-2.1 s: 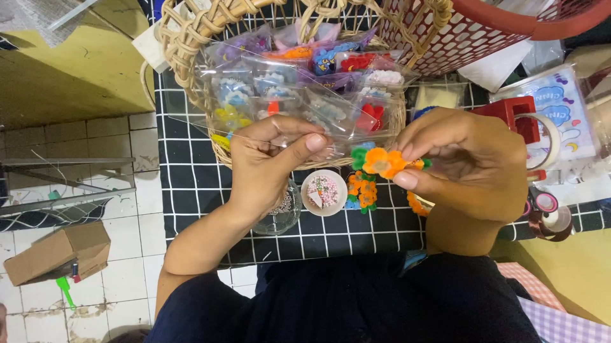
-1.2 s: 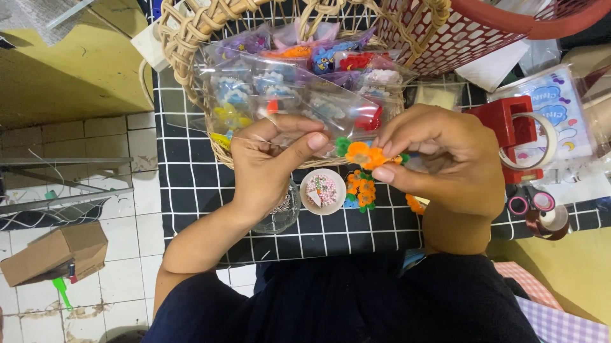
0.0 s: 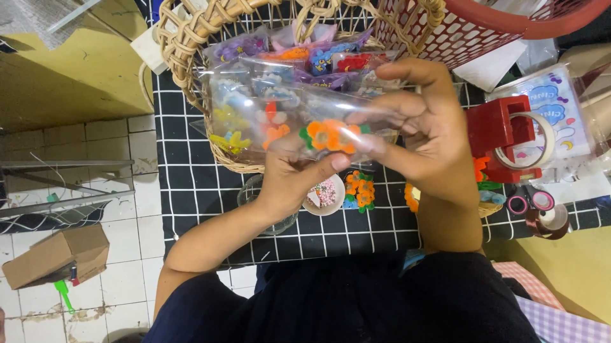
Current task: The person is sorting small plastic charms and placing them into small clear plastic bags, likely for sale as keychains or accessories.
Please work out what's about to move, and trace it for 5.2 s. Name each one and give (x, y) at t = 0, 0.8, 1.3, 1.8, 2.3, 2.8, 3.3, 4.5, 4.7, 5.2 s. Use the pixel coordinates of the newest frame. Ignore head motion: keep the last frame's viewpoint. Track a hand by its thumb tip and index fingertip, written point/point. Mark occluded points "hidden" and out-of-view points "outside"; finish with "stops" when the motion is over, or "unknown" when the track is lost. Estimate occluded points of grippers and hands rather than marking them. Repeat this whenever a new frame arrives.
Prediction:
orange flower charm with green leaves: (331, 136) (410, 149) (382, 165) (373, 157) (366, 169) (358, 179) (356, 149) (340, 151) (348, 163) (348, 157)
small clear plastic bag: (305, 107) (401, 144) (381, 152) (377, 142) (384, 157) (365, 152) (359, 121) (344, 124) (346, 128) (353, 117)
left hand: (344, 162)/(348, 135) (338, 160)/(356, 129) (357, 176)/(371, 167) (356, 179)/(377, 150) (357, 185)/(376, 158) (357, 173)/(377, 160) (338, 144)/(356, 124) (332, 142)/(318, 109) (326, 131)/(325, 91) (321, 128)/(318, 87)
right hand: (359, 137)/(361, 107) (430, 134)/(428, 107) (386, 154)/(384, 130) (407, 167)/(393, 140) (402, 180)/(381, 152) (385, 176)/(362, 159) (382, 141)/(374, 127) (360, 151)/(366, 91) (367, 140)/(365, 126) (377, 114)/(372, 111)

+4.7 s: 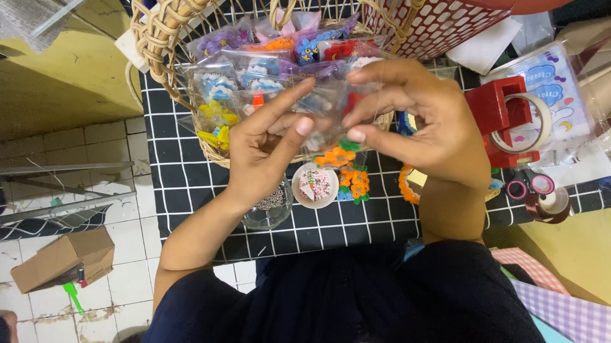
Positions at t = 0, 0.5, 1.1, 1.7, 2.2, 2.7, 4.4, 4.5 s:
orange flower charm with green leaves: (336, 155) (335, 149) (341, 140) (342, 132) (335, 133) (335, 117) (337, 123) (335, 124)
small clear plastic bag: (332, 119) (338, 108) (333, 109) (328, 116) (330, 121) (324, 112) (339, 124) (338, 124)
left hand: (311, 124)/(309, 82) (306, 120)/(301, 79) (303, 120)/(283, 95) (324, 138)/(306, 88) (305, 119)/(321, 118) (289, 116)/(304, 100) (317, 128)/(318, 88) (315, 129)/(315, 90)
right hand: (354, 131)/(351, 117) (363, 104)/(357, 100) (369, 102)/(360, 94) (354, 121)/(352, 97) (354, 151)/(358, 66) (356, 121)/(355, 104) unknown

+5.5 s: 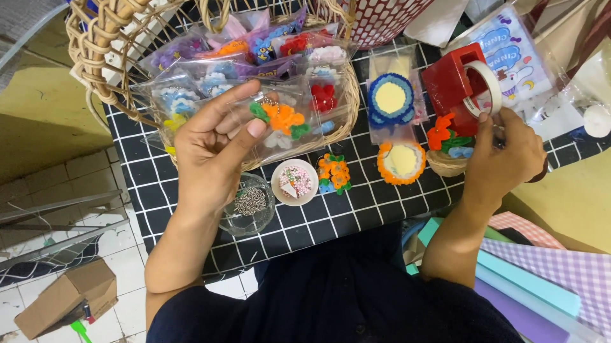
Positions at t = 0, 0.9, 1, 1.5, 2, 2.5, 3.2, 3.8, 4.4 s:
orange flower charm with green leaves: (281, 117) (283, 118) (284, 117) (290, 121) (294, 123) (305, 129) (314, 137) (314, 139) (312, 148)
small clear plastic bag: (283, 115) (287, 114) (289, 114) (294, 117) (299, 121) (305, 127) (316, 137) (314, 141) (313, 147)
left hand: (262, 127)/(249, 87) (264, 125)/(254, 86) (265, 125)/(255, 86) (271, 129)/(262, 88) (276, 131)/(268, 92) (286, 134)/(281, 99) (297, 143)/(298, 107) (299, 145)/(302, 108) (298, 148)/(308, 119)
right hand: (487, 113)/(499, 111) (505, 111)/(523, 122) (501, 117)/(520, 124) (495, 118)/(517, 124) (491, 135)/(506, 128) (494, 129)/(502, 124) (513, 126)/(513, 119) (326, 133)/(293, 100) (315, 135)/(299, 91)

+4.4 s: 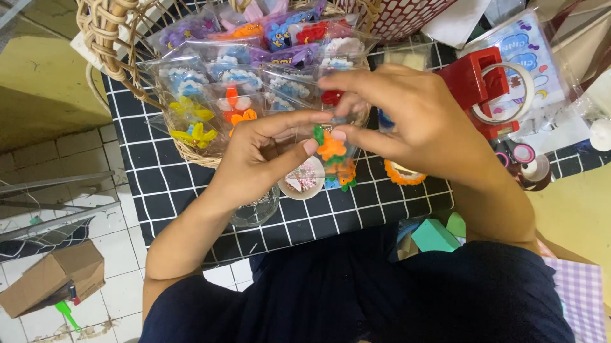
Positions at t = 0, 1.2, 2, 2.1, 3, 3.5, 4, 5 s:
orange flower charm with green leaves: (330, 147) (392, 151) (378, 164) (378, 164) (384, 165) stops
small clear plastic bag: (332, 146) (397, 139) (379, 161) (379, 162) (384, 160) (384, 160) (384, 160) hidden
round blue-framed mirror: (386, 118) (386, 118) (386, 118) (386, 118) (386, 118) (410, 86) (416, 82) (403, 95)
pack of clear bags with yellow label: (407, 58) (407, 58) (407, 58) (407, 58) (407, 58) (407, 71) (416, 93) (389, 145)
left hand: (316, 146)/(329, 116) (291, 126)/(300, 95) (255, 107)/(261, 78) (256, 106)/(262, 78) (251, 103)/(257, 75) (249, 104)/(255, 76) (248, 103)/(254, 76) (300, 141)/(303, 95)
right hand: (335, 133)/(323, 86) (411, 138)/(432, 99) (385, 157)/(381, 137) (382, 158)/(383, 135) (430, 122)/(420, 117) (430, 112)/(431, 113) (446, 99)/(445, 101) (394, 126)/(395, 107)

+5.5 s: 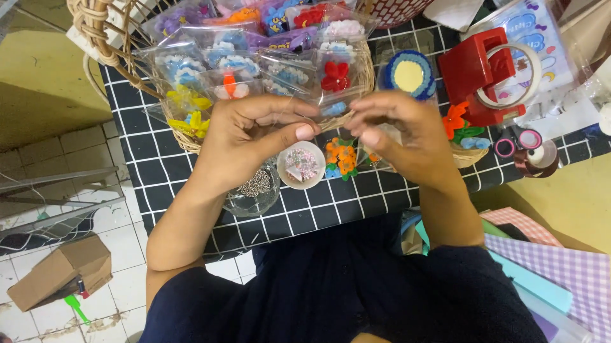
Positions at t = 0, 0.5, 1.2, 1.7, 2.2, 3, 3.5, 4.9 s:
orange flower charm with green leaves: (347, 158) (345, 157) (344, 151) (347, 148) (380, 120) (378, 159) (359, 153) (349, 141)
small clear plastic bag: (334, 119) (327, 105) (293, 75) (281, 57) (275, 73) (296, 84) (288, 85) (275, 77)
left hand: (310, 134)/(315, 110) (310, 125)/(319, 85) (281, 89)/(285, 84) (310, 122)/(311, 87) (323, 130)/(321, 106) (318, 126)/(314, 111) (323, 131)/(318, 114) (323, 129)/(316, 108)
right hand: (364, 132)/(353, 111) (343, 170)/(331, 143) (340, 152)/(337, 147) (343, 140)/(340, 140) (388, 128)/(396, 104) (373, 172)/(381, 183) (354, 160)/(358, 175) (363, 148)/(366, 161)

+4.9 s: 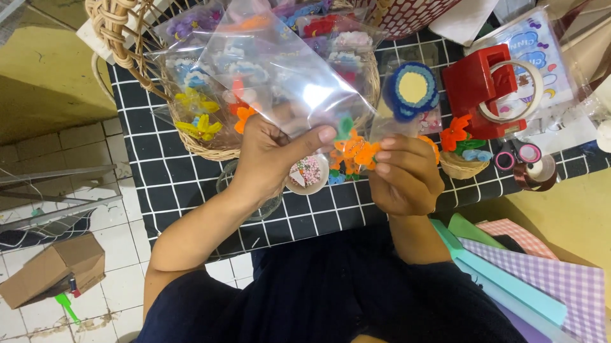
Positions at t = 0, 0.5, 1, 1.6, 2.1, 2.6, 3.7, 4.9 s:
orange flower charm with green leaves: (356, 147) (352, 142) (345, 136) (376, 116) (349, 132) (343, 130) (315, 126) (341, 133)
small clear plastic bag: (286, 81) (305, 86) (298, 78) (349, 92) (336, 97) (339, 106) (326, 120) (371, 101)
left hand: (331, 134)/(325, 113) (346, 147)/(343, 123) (354, 159)/(353, 124) (304, 110)/(281, 59) (332, 134)/(298, 63) (344, 148)/(306, 67) (344, 153)/(336, 123) (280, 101)/(278, 57)
right hand: (369, 154)/(372, 167) (367, 172)/(360, 171) (362, 141)/(362, 152) (397, 131)/(408, 110) (363, 147)/(370, 125) (359, 143)/(370, 132) (345, 158)/(357, 155) (396, 97)/(427, 52)

